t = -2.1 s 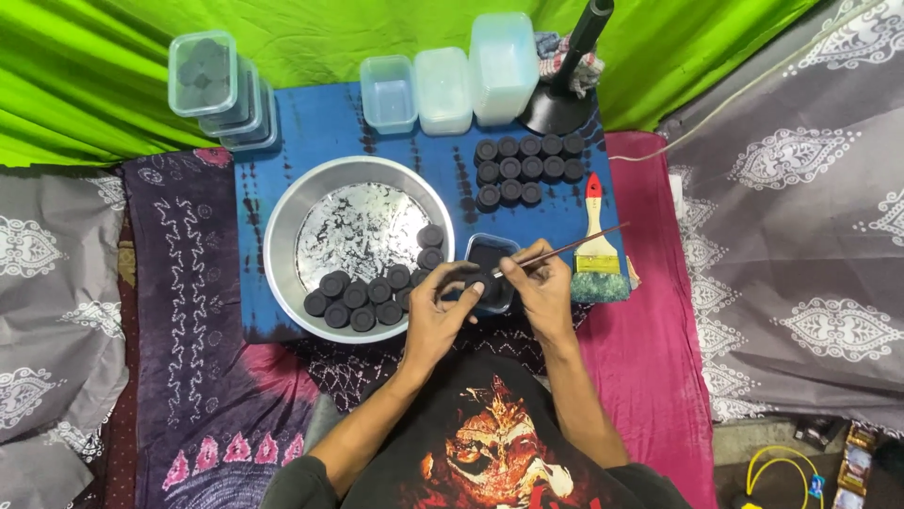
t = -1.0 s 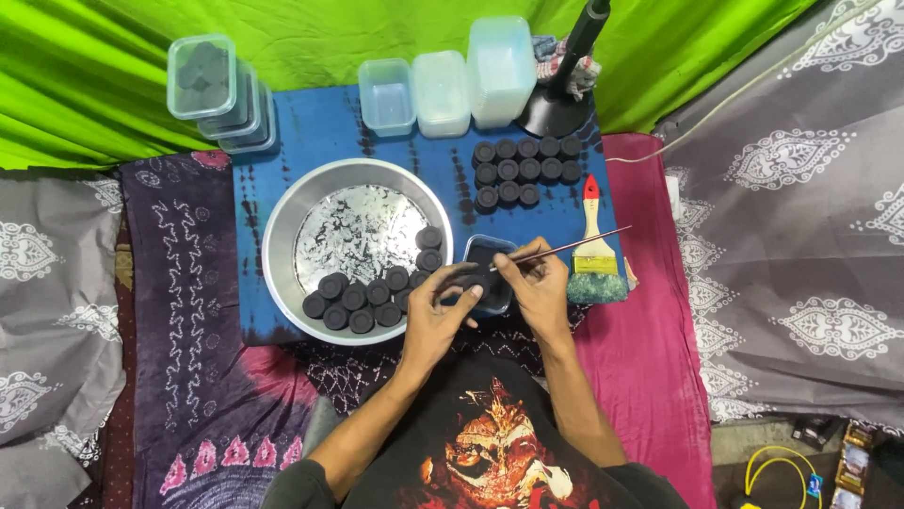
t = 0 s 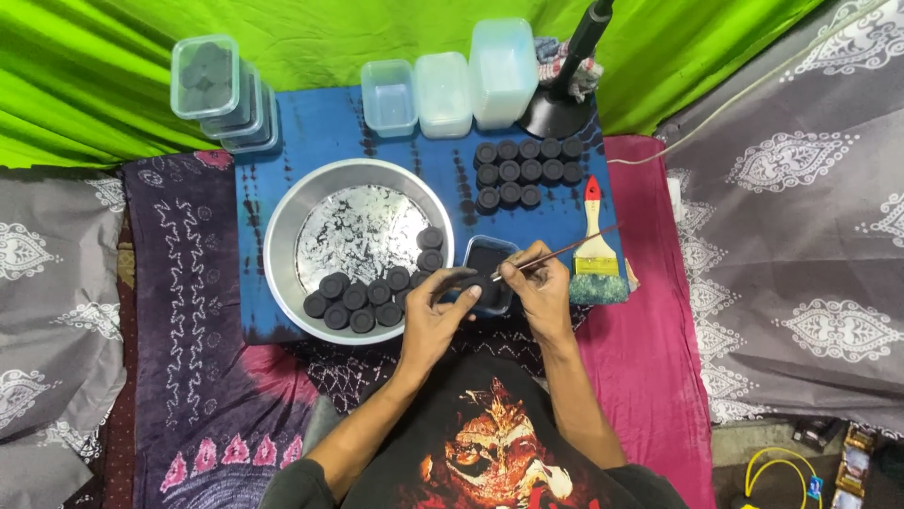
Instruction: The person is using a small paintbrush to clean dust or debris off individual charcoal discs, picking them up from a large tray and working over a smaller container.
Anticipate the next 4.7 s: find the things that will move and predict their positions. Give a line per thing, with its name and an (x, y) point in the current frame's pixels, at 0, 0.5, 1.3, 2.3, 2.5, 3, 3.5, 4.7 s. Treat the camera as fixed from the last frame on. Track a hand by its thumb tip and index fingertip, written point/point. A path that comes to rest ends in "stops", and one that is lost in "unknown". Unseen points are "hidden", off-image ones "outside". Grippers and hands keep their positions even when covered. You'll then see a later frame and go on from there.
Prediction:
thin red-handled paintbrush: (555, 253) (555, 253) (559, 253) (554, 253) (572, 255) (565, 261) (572, 264) (563, 251)
left hand: (480, 290)/(474, 269) (479, 289)/(471, 268) (478, 289)/(474, 270) (479, 288)/(473, 261) (478, 288)/(468, 268) (485, 285)/(482, 268) (493, 291)/(478, 259) (488, 307)/(476, 274)
right hand: (501, 262)/(516, 269) (498, 262)/(512, 269) (498, 256)/(512, 263) (495, 262)/(510, 268) (496, 270)/(501, 261) (494, 272)/(492, 273) (496, 278)/(501, 268) (502, 261)/(517, 262)

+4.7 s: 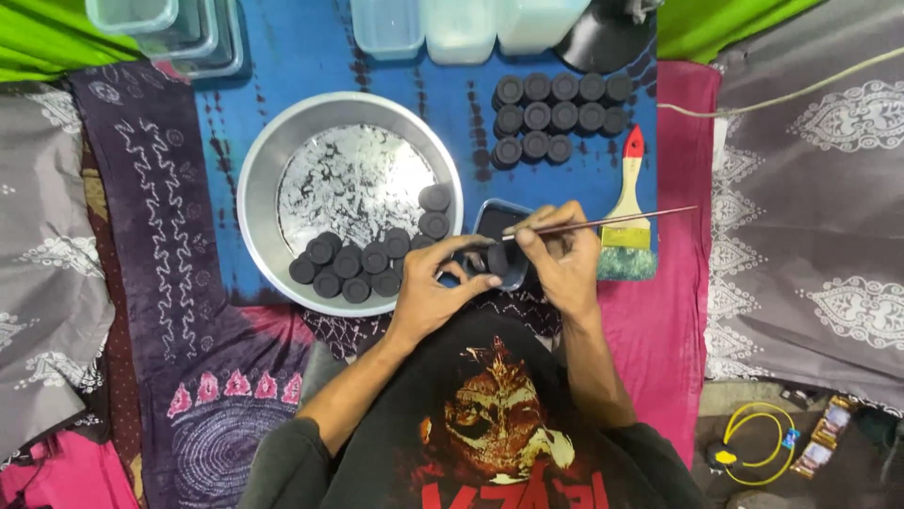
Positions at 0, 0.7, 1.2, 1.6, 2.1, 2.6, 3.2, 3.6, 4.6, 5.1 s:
thin red-handled paintbrush: (593, 223) (588, 216) (587, 223) (583, 232) (587, 237) (603, 238) (606, 242) (603, 252) (599, 230) (591, 232)
black charcoal disc: (496, 260) (494, 252) (491, 253) (486, 253) (482, 246) (486, 246) (493, 251) (494, 253) (500, 261) (498, 262)
left hand: (497, 281)/(485, 242) (494, 272)/(481, 237) (495, 272)/(481, 238) (490, 273)/(476, 238) (489, 264)/(474, 229) (482, 256)/(478, 225) (486, 261)/(486, 230) (482, 262)/(484, 230) (496, 275)/(488, 245) (499, 277)/(491, 241)
right hand: (517, 230)/(535, 232) (510, 224)/(528, 224) (511, 241)/(529, 238) (504, 245)/(523, 244) (509, 247)/(533, 247) (531, 235)/(551, 241) (532, 240)/(550, 243) (520, 252)/(541, 252) (526, 230)/(542, 238) (521, 242)/(538, 249)

